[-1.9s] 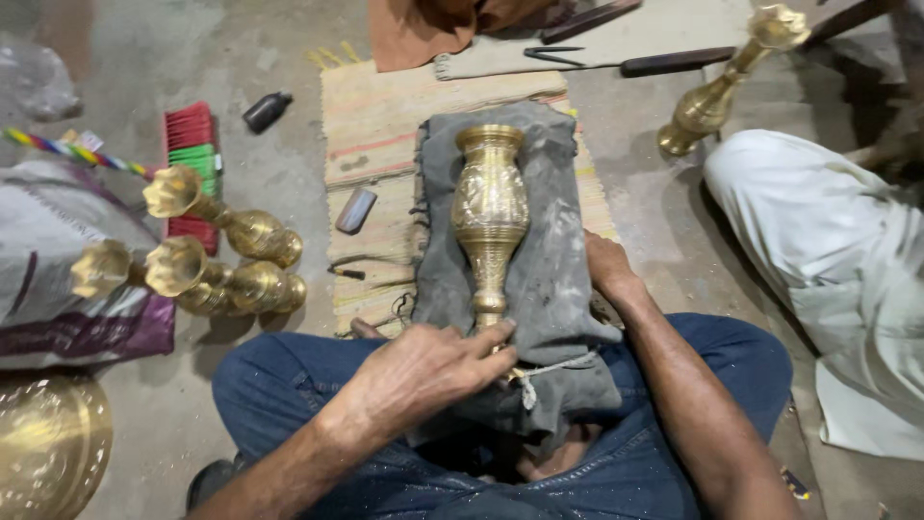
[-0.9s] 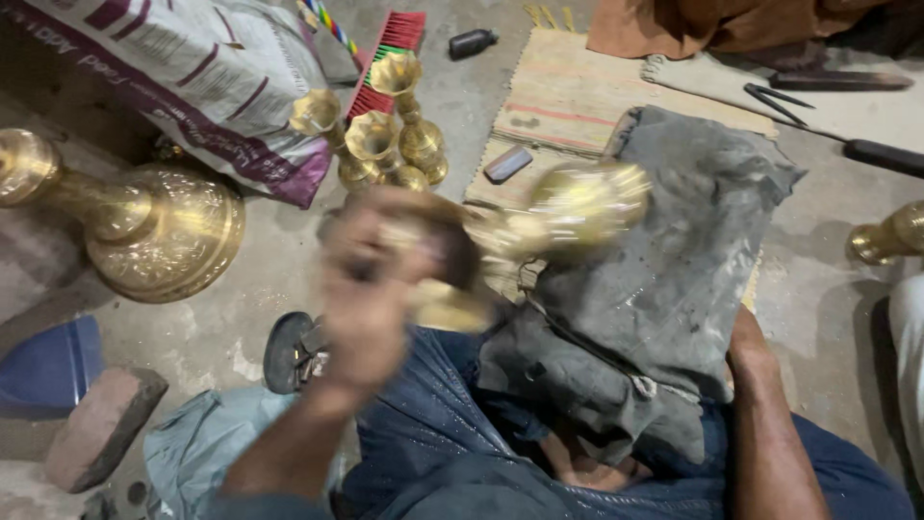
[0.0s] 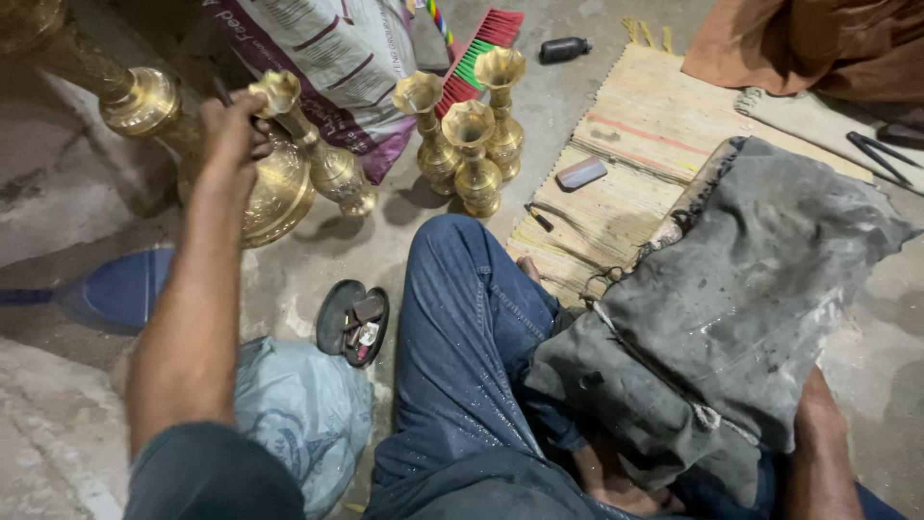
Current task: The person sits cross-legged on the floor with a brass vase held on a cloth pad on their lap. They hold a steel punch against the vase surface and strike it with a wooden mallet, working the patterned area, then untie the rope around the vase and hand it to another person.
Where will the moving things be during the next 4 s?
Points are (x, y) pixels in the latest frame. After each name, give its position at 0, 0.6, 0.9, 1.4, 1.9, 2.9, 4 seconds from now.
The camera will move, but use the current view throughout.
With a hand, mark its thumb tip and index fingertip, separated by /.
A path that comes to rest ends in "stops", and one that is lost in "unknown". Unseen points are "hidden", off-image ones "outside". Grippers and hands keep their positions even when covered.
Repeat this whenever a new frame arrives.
engraved brass vase: (436, 149) (436, 149) (436, 149) (394, 169) (288, 203) (297, 205) (297, 205)
engraved brass vase: (476, 170) (476, 170) (476, 170) (476, 170) (476, 170) (482, 176) (372, 163)
steel punch: (224, 92) (330, 92) (376, 92) hidden hidden (466, 123) hidden
left hand: (260, 95)/(260, 97) (248, 90)/(222, 83) (407, 79)/(383, 86) (346, 111)/(340, 115) (239, 150)/(239, 151) (502, 141)/(466, 108) (364, 113)/(328, 80)

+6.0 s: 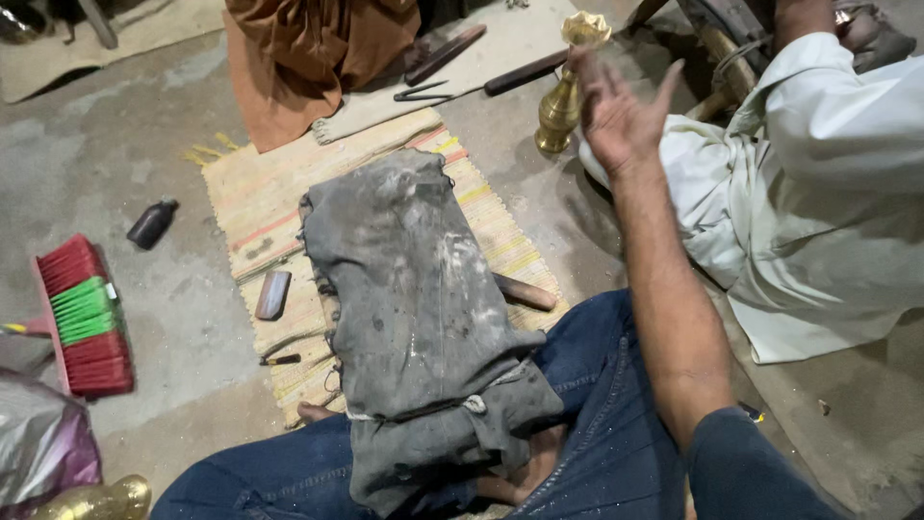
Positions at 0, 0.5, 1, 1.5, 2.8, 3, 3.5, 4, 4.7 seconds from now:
steel punch: hidden (304, 362) (324, 364) (329, 366) (332, 370) stops
right hand: (689, 55)/(596, 49) (674, 62)/(579, 63) (656, 47)/(571, 54) (671, 57)/(570, 50) (495, 178)/(492, 184) (494, 183)/(491, 189) (495, 129)/(497, 123) (501, 27)/outside (488, 102)/(505, 85)

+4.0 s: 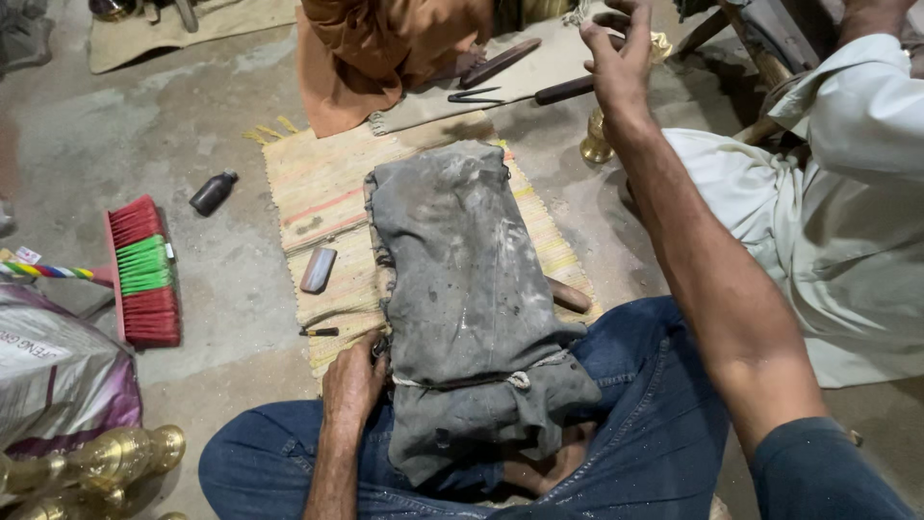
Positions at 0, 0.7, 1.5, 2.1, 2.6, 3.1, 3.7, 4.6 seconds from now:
brass vase: hidden (565, 150) (440, 249) (446, 245) (451, 250) (449, 255) (446, 251) (450, 258)
steel punch: (378, 348) (379, 346) (375, 348) (397, 418) (466, 401) hidden hidden hidden
left hand: (384, 357)/(377, 333) (385, 358)/(379, 332) (383, 350)/(374, 329) (410, 395)/(402, 376) (481, 401)/(471, 380) (446, 413)/(455, 386) (453, 402)/(457, 382) (495, 437)/(483, 420)
right hand: (583, 28)/outside (558, 99)/(574, 85) (387, 156)/(397, 163) (444, 290)/(464, 212) (447, 294)/(459, 218) (450, 292)/(459, 223) (450, 292)/(459, 224) (453, 299)/(455, 229)

